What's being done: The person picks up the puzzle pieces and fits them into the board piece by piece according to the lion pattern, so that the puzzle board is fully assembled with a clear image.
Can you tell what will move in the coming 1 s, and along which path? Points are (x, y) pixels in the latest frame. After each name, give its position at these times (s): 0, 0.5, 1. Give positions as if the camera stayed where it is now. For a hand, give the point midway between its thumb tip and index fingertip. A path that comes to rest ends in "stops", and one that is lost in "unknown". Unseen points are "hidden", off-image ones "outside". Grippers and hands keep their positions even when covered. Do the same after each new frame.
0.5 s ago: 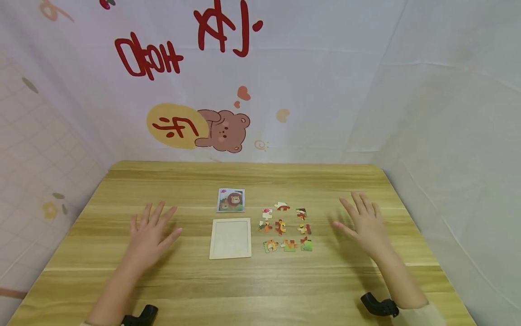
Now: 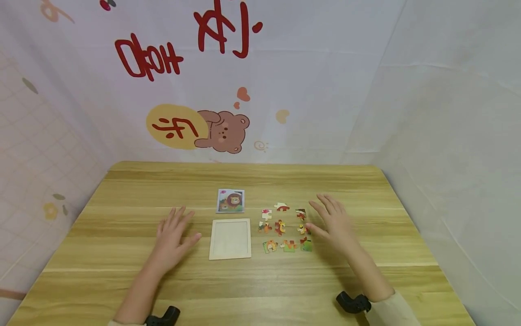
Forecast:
left hand: (195, 225) (207, 236) (210, 243)
right hand: (308, 215) (285, 217) (274, 218)

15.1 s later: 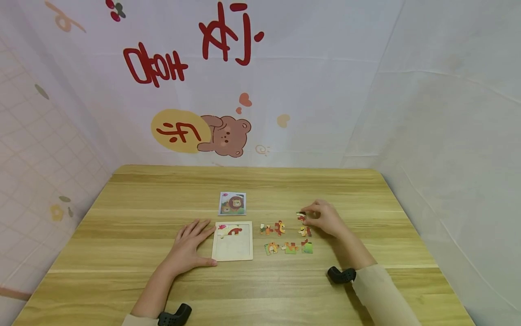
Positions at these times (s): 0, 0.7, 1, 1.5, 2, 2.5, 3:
puzzle piece with dark green corner: (301, 216) (301, 216) (297, 216) (282, 220) (262, 226) (248, 230) (245, 230)
right hand: (302, 219) (302, 220) (299, 220) (283, 225) (262, 231) (249, 234) (245, 235)

